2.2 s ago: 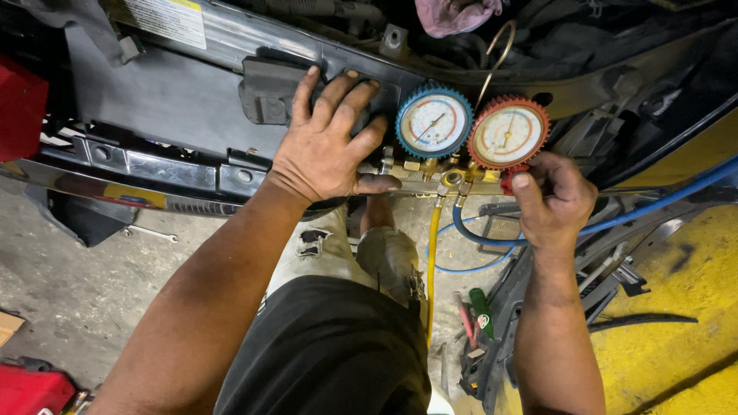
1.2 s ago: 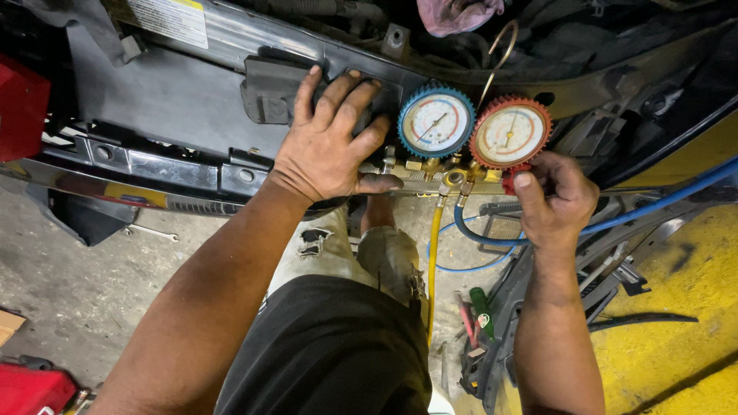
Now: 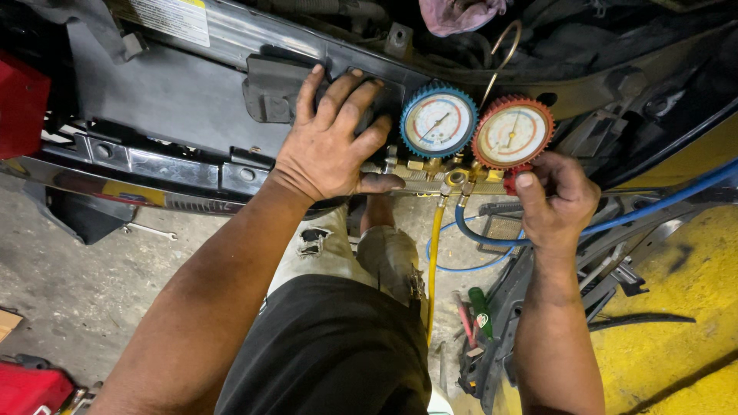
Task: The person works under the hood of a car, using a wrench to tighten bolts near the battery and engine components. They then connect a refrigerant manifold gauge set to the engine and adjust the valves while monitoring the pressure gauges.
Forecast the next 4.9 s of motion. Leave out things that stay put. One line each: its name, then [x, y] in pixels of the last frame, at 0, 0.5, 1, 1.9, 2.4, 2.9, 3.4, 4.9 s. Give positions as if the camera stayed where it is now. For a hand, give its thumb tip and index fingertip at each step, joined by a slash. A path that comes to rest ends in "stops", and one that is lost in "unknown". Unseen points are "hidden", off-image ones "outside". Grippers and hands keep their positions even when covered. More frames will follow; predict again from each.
left hand: [399, 186]/[384, 120] [399, 187]/[385, 119] [398, 187]/[385, 119] [399, 186]/[385, 119] [398, 188]/[386, 120] [396, 189]/[384, 123] [392, 184]/[384, 112] [216, 106]/[204, 36]
right hand: [522, 172]/[535, 166] [522, 171]/[536, 163] [523, 171]/[537, 163] [524, 171]/[537, 163] [523, 173]/[538, 165] [520, 173]/[532, 167] [534, 169]/[546, 161] [282, 167]/[318, 134]

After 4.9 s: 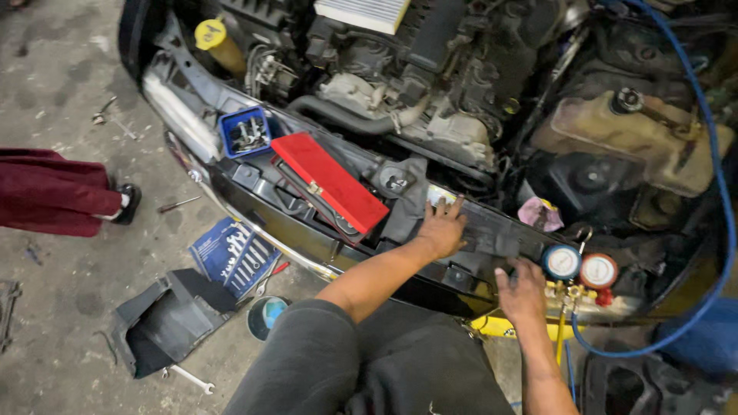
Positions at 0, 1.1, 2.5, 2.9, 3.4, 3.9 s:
small black plastic cover: [494, 237] [470, 227] [480, 255] [520, 244] [484, 253] [485, 252]
left hand: [462, 244]/[460, 218] [413, 230]/[416, 200] [476, 234]/[473, 227] [433, 239]/[426, 209] [450, 237]/[442, 213] [491, 243]/[485, 245]
right hand: [499, 271]/[512, 259] [489, 249]/[497, 236] [505, 284]/[495, 264] [533, 263]/[539, 250] [494, 281]/[498, 263] [544, 272]/[530, 266]

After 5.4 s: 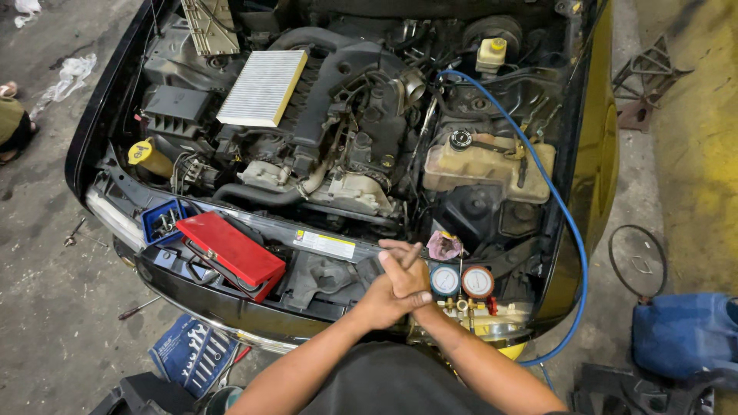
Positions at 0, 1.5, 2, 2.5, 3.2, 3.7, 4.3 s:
pink rag: [445, 246] [445, 246] [445, 246] [436, 246] [453, 222] [475, 213] [437, 242]
left hand: [429, 299]/[418, 250] [275, 238]/[273, 231] [346, 216]/[338, 212] stops
right hand: [384, 258]/[384, 251] [417, 311]/[419, 309] [422, 272]/[427, 269] [426, 218]/[429, 213] [450, 208]/[450, 202] [471, 198]/[476, 188] [440, 251]/[436, 224]

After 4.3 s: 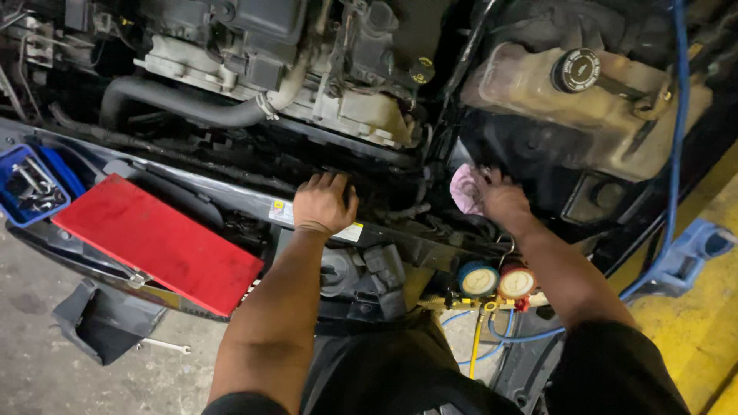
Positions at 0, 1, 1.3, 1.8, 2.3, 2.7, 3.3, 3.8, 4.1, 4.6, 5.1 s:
pink rag: [469, 189] [476, 194] [476, 196] [502, 189] stops
left hand: [352, 188]/[345, 183] [351, 189]/[344, 182] [355, 189]/[346, 181] [352, 189]/[343, 182] [355, 190]/[346, 176] [355, 188]/[347, 173] [358, 190]/[349, 176] [358, 188]/[348, 174] [356, 187]/[347, 175] [362, 184]/[351, 179] [368, 176]/[359, 167]
right hand: [473, 210]/[476, 168] [484, 204]/[478, 194] [479, 214]/[476, 204] [410, 200]/[409, 194] [353, 167]/[346, 160] [352, 163]/[348, 156] [372, 161]/[354, 146] [361, 155]/[360, 132] [368, 160]/[370, 141] [408, 184]/[409, 170] [402, 265]/[412, 239]

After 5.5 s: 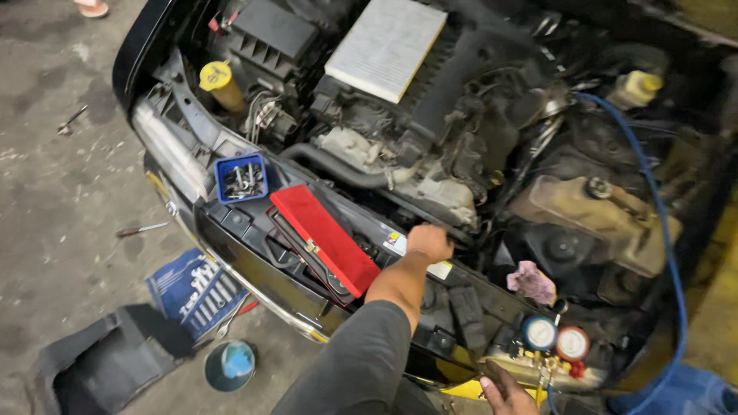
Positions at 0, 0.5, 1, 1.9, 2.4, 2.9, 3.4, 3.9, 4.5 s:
red metal tool case: [324, 242] [324, 242] [324, 242] [313, 237] [339, 240] [344, 237] [340, 231] [342, 234] [357, 250]
left hand: [450, 243]/[442, 237] [447, 277]/[444, 267] [354, 359]/[351, 347] [376, 303]/[373, 285] [362, 296]/[368, 280] [346, 288]/[361, 259] [347, 290]/[360, 258] [348, 283]/[359, 262] [331, 300]/[360, 274]
right hand: [477, 373]/[483, 352] [480, 380]/[485, 356] [462, 405]/[457, 380] [462, 373]/[462, 358] [390, 335]/[399, 320] [387, 316]/[395, 302] [355, 301]/[363, 268] [359, 298]/[365, 273] [353, 287]/[373, 269]

